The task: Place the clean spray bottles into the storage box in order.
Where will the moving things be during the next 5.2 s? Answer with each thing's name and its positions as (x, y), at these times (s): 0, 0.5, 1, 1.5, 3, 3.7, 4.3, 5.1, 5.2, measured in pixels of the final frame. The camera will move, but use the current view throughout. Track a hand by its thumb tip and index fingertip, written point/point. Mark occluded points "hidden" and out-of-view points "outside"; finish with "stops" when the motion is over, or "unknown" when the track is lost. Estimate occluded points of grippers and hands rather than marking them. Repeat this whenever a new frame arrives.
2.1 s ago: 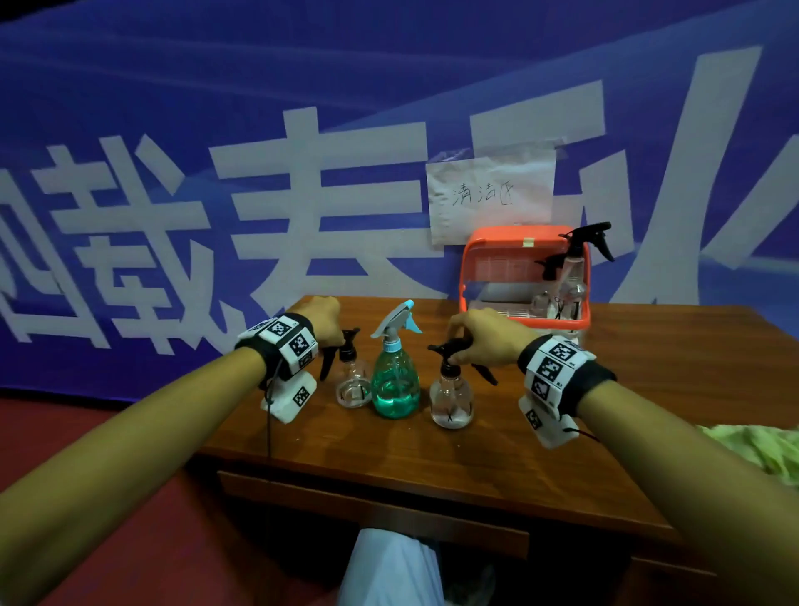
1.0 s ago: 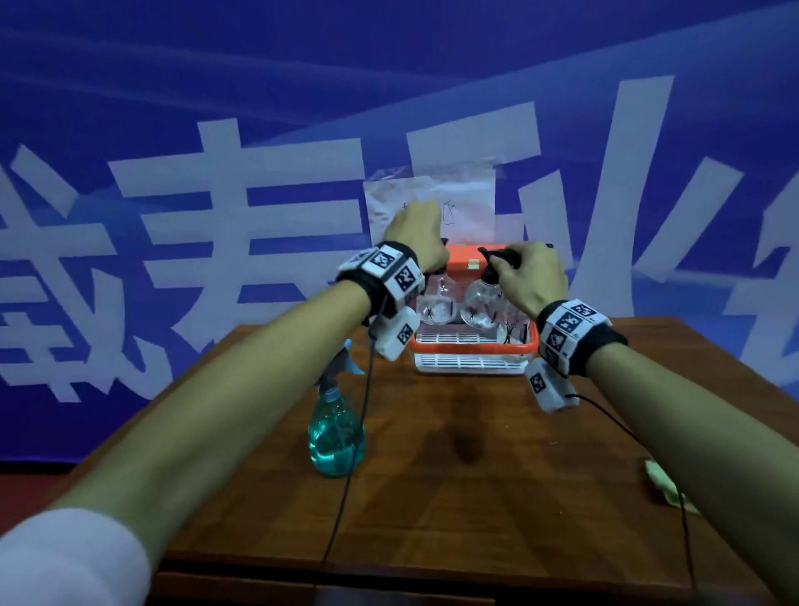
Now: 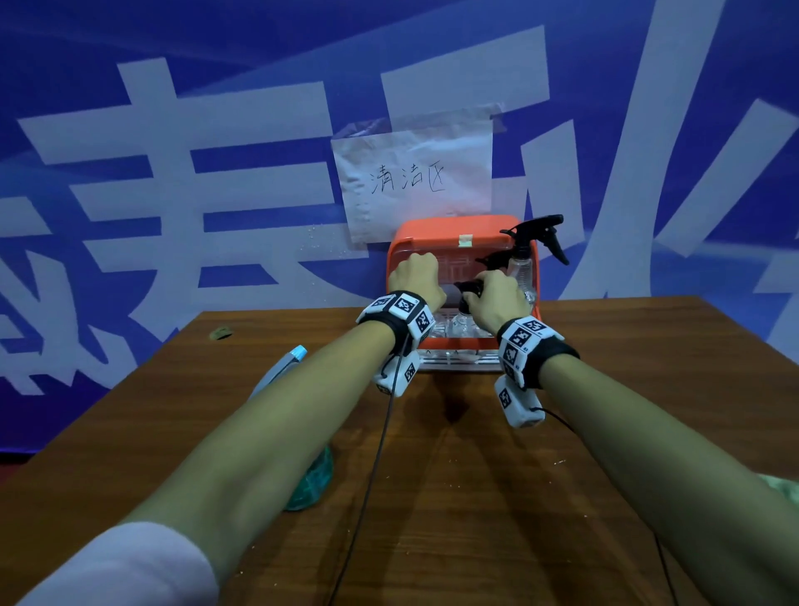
small clear spray bottle with black trigger: (437, 322) (435, 320) (438, 315) (438, 311) (431, 292) (433, 292) (432, 291) (432, 276) (432, 276)
small clear spray bottle with black trigger: (464, 322) (465, 317) (466, 314) (462, 310) (458, 294) (463, 293) (463, 292) hidden hidden
small clear spray bottle with black trigger: (494, 266) (494, 266) (494, 266) (494, 266) (494, 266) (494, 266) (494, 266) (500, 298) (502, 299)
left hand: (430, 288)/(427, 279) (433, 308)/(425, 294) (450, 301)/(435, 286) (437, 291)/(437, 283) (443, 321)/(437, 314) (446, 323)/(428, 307) (443, 322)/(422, 308) (493, 277)/(509, 264) (504, 277)/(517, 266)
right hand: (469, 293)/(474, 291) (458, 313)/(463, 300) (464, 297)/(461, 297) (463, 290)/(475, 276) (455, 324)/(471, 292) (450, 321)/(476, 293) (450, 321)/(478, 293) (515, 284)/(527, 303) (510, 295)/(538, 289)

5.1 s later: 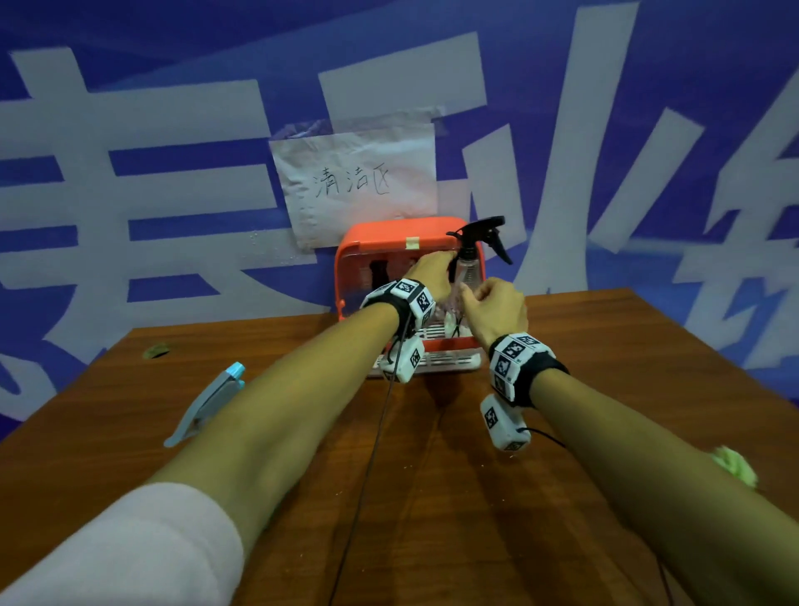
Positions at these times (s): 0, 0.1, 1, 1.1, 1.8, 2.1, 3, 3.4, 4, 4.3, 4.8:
small clear spray bottle with black trigger: (380, 280) (380, 280) (380, 280) (380, 280) (380, 280) (383, 293) (383, 302) (385, 300) stops
left hand: (441, 279)/(456, 265) (451, 278)/(464, 267) (450, 283)/(460, 266) (449, 282)/(461, 260) (426, 290)/(430, 292) (390, 310)/(384, 314) (373, 282)/(363, 281) (356, 272)/(361, 267) (396, 294)/(382, 294) (391, 304)/(382, 300) (395, 310)/(386, 311)
right hand: (462, 285)/(474, 303) (459, 296)/(485, 289) (463, 311)/(483, 294) (460, 310)/(482, 288) (452, 308)/(479, 281) (450, 309)/(485, 281) (446, 308)/(473, 285) (450, 309)/(477, 284) (435, 304)/(482, 280) (433, 301)/(484, 277) (437, 310)/(475, 287)

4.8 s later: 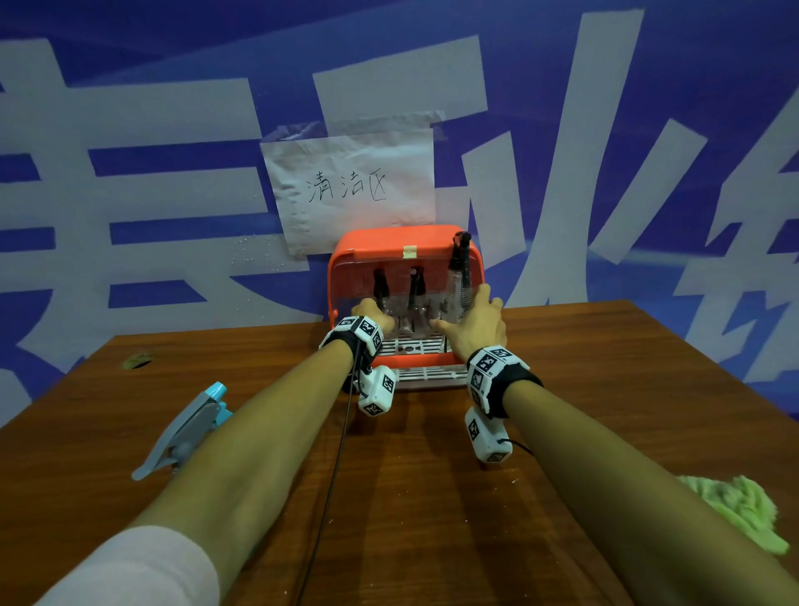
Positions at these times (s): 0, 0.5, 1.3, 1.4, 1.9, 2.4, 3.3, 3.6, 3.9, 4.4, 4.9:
small clear spray bottle with black trigger: (385, 306) (383, 307) (346, 295) stops
green spray bottle with blue trigger: (194, 450) (194, 450) (194, 450) (194, 450) (243, 499) (321, 465) (404, 311) (402, 319) stops
left hand: (390, 321)/(381, 322) (388, 325)/(378, 319) (259, 373)/(241, 313) (229, 422)/(201, 355) (223, 475)/(232, 443) (337, 485)/(314, 427) (414, 320)/(400, 293) (409, 337)/(400, 314) (407, 341)/(403, 313) (397, 340)/(397, 319) (394, 333)/(398, 300)
right hand: (435, 322)/(474, 299) (443, 327)/(480, 302) (306, 406)/(314, 383) (273, 442)/(282, 388) (217, 435)/(233, 392) (312, 406)/(310, 430) (401, 260)/(399, 257) (401, 280)/(396, 291) (401, 289)/(400, 289) (385, 299)/(399, 280) (383, 306)/(401, 294)

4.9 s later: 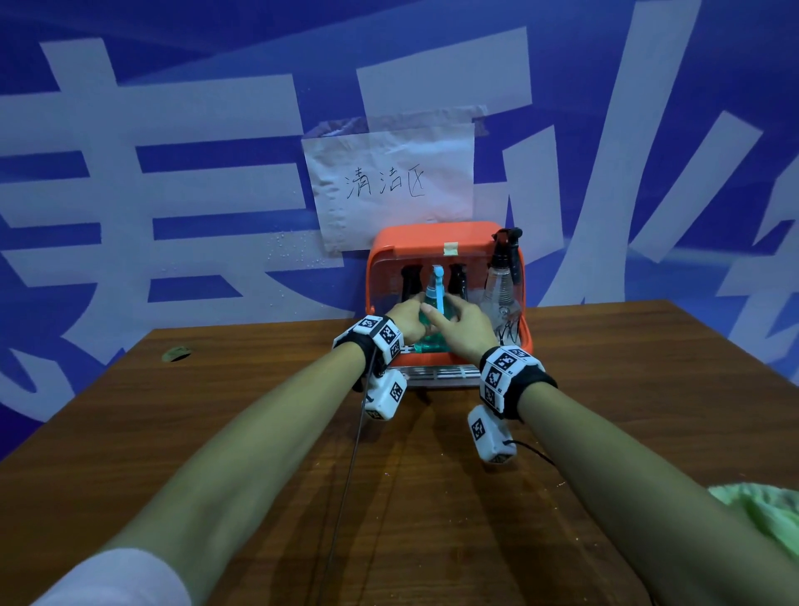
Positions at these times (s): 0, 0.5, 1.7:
small clear spray bottle with black trigger: (411, 291) (416, 295) (427, 302)
left hand: (432, 330)/(435, 297) (405, 311)/(397, 312) (410, 323)/(408, 321)
right hand: (424, 302)/(438, 291) (423, 329)/(443, 304) (433, 328)/(452, 330)

